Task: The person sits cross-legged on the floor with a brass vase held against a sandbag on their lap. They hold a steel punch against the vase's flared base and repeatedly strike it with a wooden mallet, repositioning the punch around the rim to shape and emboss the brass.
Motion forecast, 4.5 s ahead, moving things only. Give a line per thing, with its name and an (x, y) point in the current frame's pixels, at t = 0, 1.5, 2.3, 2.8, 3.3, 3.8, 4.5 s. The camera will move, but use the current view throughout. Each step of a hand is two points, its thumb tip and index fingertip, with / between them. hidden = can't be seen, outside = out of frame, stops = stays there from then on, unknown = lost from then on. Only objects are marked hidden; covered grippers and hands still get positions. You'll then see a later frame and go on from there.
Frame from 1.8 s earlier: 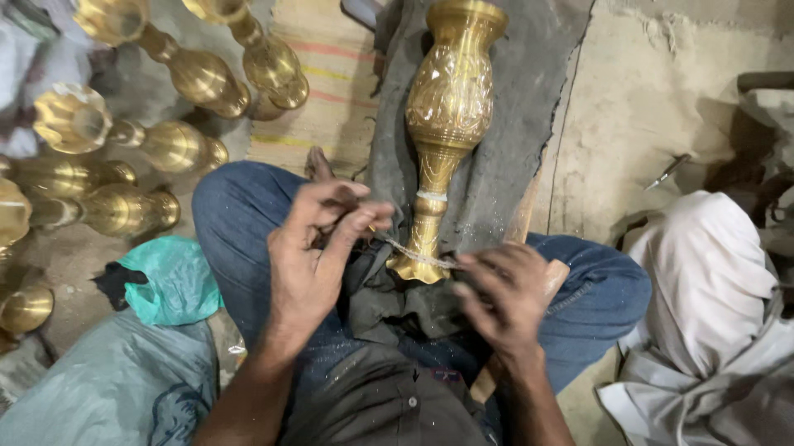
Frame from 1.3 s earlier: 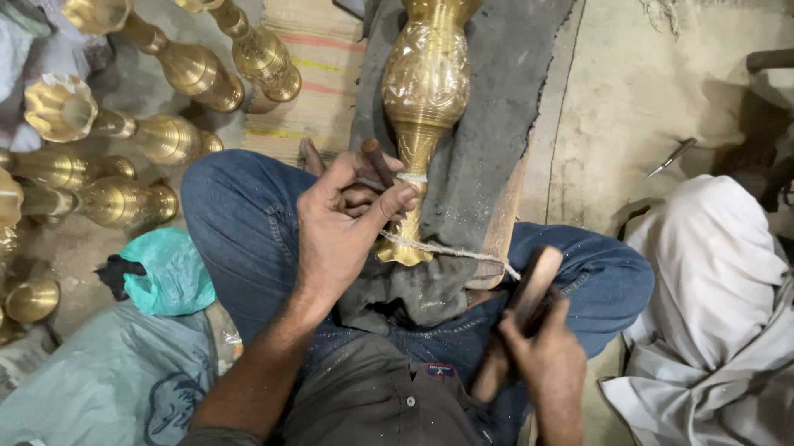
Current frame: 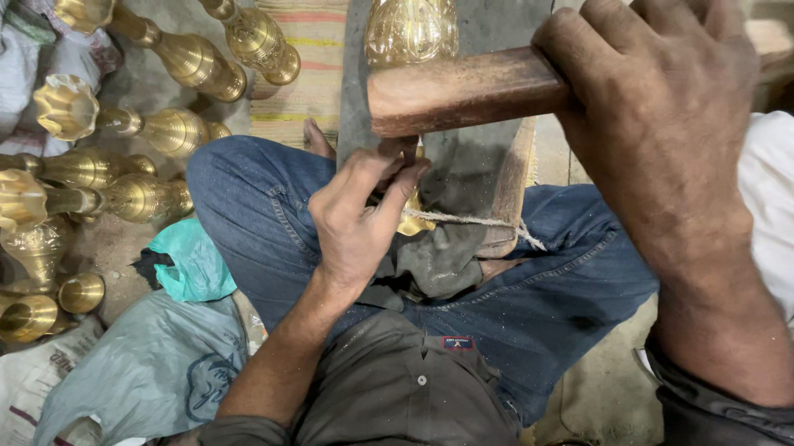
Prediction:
steel punch: (404, 151) (410, 155) (413, 146) (408, 143) (397, 144) (417, 143) (411, 174)
wooden mallet stick: (558, 78) (575, 106) (559, 103) (563, 99) (535, 77) (564, 85) (576, 130)
left hand: (418, 171)/(402, 159) (420, 169)/(406, 138) (422, 168)/(407, 124) (417, 169)/(404, 125) (410, 165)/(389, 138) (422, 172)/(408, 137) (424, 175)/(413, 143)
right hand: (570, 88)/(569, 56) (576, 107)/(584, 87) (556, 105)/(577, 82) (561, 100)/(585, 80) (561, 82)/(572, 71) (577, 104)/(590, 74) (579, 138)/(588, 106)

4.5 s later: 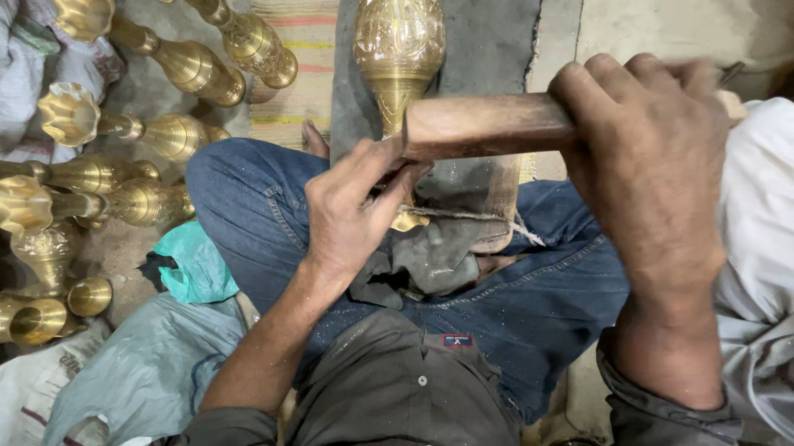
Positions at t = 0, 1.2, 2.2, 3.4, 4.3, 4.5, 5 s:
steel punch: (406, 171) (421, 128) (423, 129) (422, 137) (417, 137) (417, 139) (436, 124)
wooden mallet stick: (564, 120) (547, 45) (532, 78) (539, 103) (537, 104) (578, 54) (581, 53)
left hand: (419, 172)/(407, 139) (425, 162)/(413, 123) (425, 163)/(417, 122) (426, 161)/(425, 118) (423, 160)/(417, 121) (415, 164)/(421, 118) (432, 158)/(425, 120)
right hand: (572, 130)/(579, 97) (536, 98)/(570, 75) (529, 106)/(550, 77) (530, 115)/(556, 93) (538, 119)/(556, 85) (539, 77)/(587, 54) (538, 102)/(559, 91)

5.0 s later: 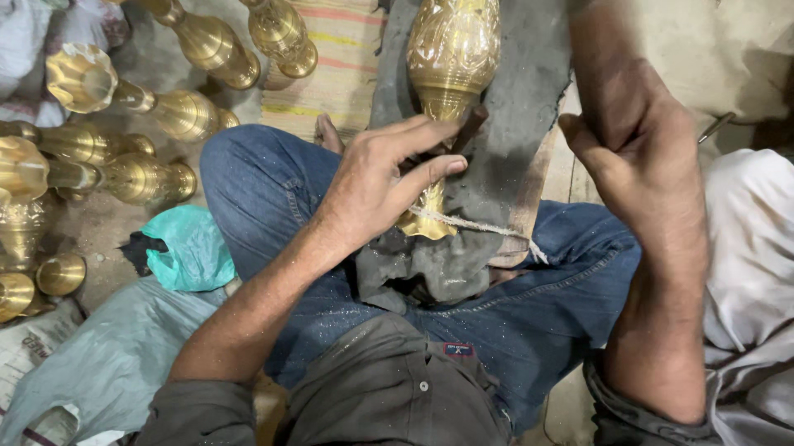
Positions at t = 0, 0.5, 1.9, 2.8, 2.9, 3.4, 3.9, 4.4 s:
steel punch: (464, 136) (444, 141) (486, 142) (485, 146) (485, 146) (483, 150) (476, 154) (477, 152)
wooden mallet stick: (610, 87) (583, 114) (607, 127) (618, 143) (616, 143) (672, 124) (601, 152) (629, 152)
left hand: (457, 169)/(452, 130) (444, 177)/(445, 132) (474, 171)/(488, 135) (474, 177)/(493, 136) (471, 179)/(493, 140) (469, 180)/(488, 139) (467, 182)/(486, 142) (467, 182)/(489, 146)
right hand: (563, 127)/(584, 120) (570, 127)/(592, 101) (591, 146)/(620, 126) (583, 148)/(625, 124) (586, 149)/(629, 138) (608, 147)/(639, 152) (606, 160)/(630, 160) (622, 154)/(650, 159)

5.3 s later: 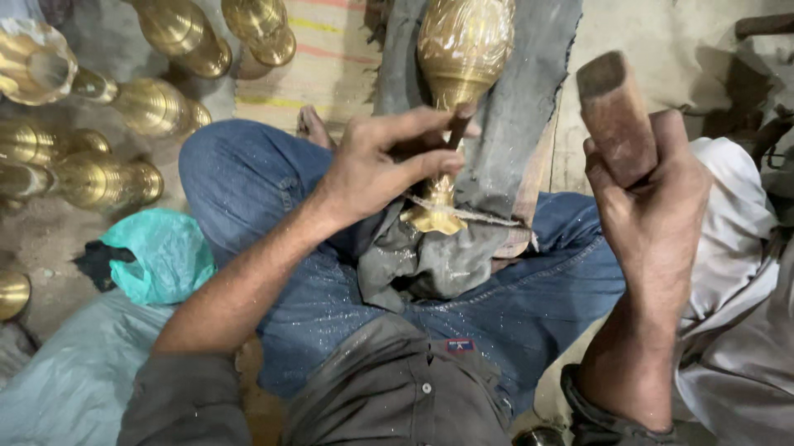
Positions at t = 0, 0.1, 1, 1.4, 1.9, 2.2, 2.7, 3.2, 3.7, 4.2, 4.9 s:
engraved brass vase: (460, 79) (460, 79) (460, 79) (464, 74) (457, 75) (456, 73) (455, 59) (461, 65) stops
steel punch: (455, 136) (458, 144) (379, 100) (328, 101) (373, 158) (403, 185) (427, 154) (466, 124) (471, 127) stops
wooden mallet stick: (624, 139) (615, 134) (567, 29) outside (532, 20) (530, 25) (523, 21) (548, 101) (574, 115) (560, 121) (568, 118)
left hand: (452, 161)/(465, 121) (451, 169)/(461, 125) (401, 121)/(397, 89) (340, 108)/(330, 83) (387, 154)/(379, 129) (413, 194)/(407, 163) (427, 177)/(417, 155) (463, 158)/(457, 119) (467, 158)/(462, 121) (472, 162)/(466, 123) (466, 166)/(463, 126)
right hand: (593, 155)/(630, 147) (594, 153)/(628, 142) (521, 81)/(586, 10) (473, 45)/outside (483, 63)/outside (472, 56)/outside (470, 46)/outside (533, 139)/(557, 92) (550, 133)/(577, 117) (546, 157)/(569, 137) (543, 157)/(562, 135)

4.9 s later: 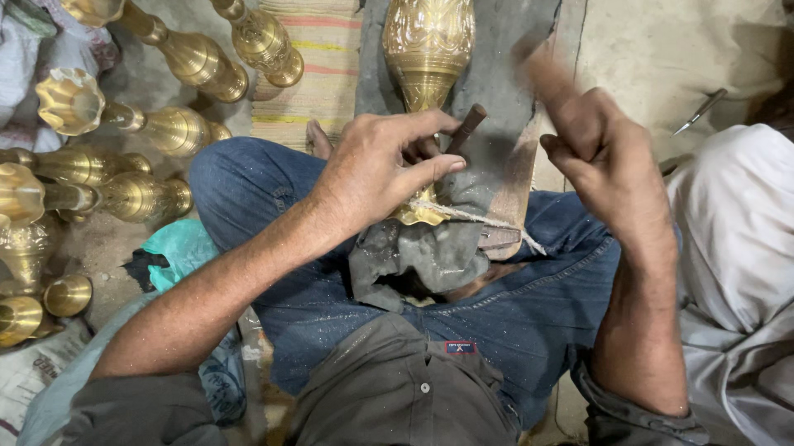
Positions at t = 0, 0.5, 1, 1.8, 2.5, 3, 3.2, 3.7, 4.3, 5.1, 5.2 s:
steel punch: (462, 135) (461, 135) (459, 136) (458, 137) (454, 137) (450, 137) (451, 137) (447, 136) stops
wooden mallet stick: (571, 114) (562, 118) (558, 127) (589, 94) (584, 96) (557, 125) (557, 126) (558, 121) (553, 105) (577, 75) (549, 116)
left hand: (457, 169)/(454, 130) (455, 167)/(453, 129) (452, 171)/(453, 133) (450, 170)/(448, 128) (445, 169)/(444, 130) (446, 169)/(443, 128) (443, 171)/(442, 129) (444, 169)/(440, 126) (441, 168)/(438, 126) (438, 171)/(445, 135) (442, 171)/(435, 131)
right hand: (547, 156)/(566, 133) (545, 144)/(572, 129) (550, 148)/(573, 126) (551, 147)/(570, 127) (543, 138)/(569, 98) (553, 137)/(573, 111) (555, 143)/(576, 120) (552, 141)/(577, 108) (546, 125)/(573, 98) (552, 118)/(568, 97) (551, 127)/(570, 105)

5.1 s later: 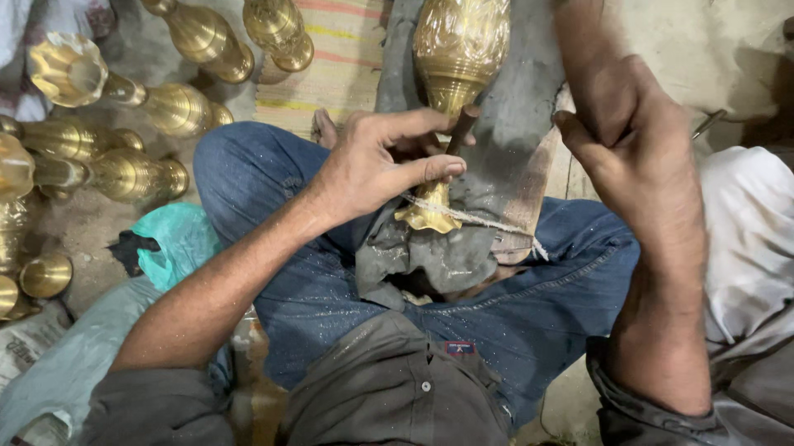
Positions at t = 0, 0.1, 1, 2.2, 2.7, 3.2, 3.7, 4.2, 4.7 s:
steel punch: (459, 136) (459, 139) (455, 139) (450, 134) (446, 134) (388, 129) (343, 150) (430, 141) (457, 133)
wooden mallet stick: (598, 87) (564, 124) (566, 122) (575, 95) (595, 70) (512, 146) (450, 237) (515, 207) (551, 105)
left hand: (452, 171)/(459, 135) (454, 171)/(449, 130) (450, 172)/(450, 136) (446, 171)/(447, 129) (445, 168)/(446, 129) (402, 140)/(401, 119) (355, 157)/(351, 135) (439, 167)/(429, 129) (457, 165)/(450, 125)
right hand: (569, 127)/(587, 107) (564, 136)/(585, 115) (560, 141)/(581, 111) (565, 125)/(591, 91) (566, 106)/(585, 81) (519, 174)/(534, 134) (465, 256)/(458, 215) (494, 234)/(504, 193) (544, 135)/(561, 86)

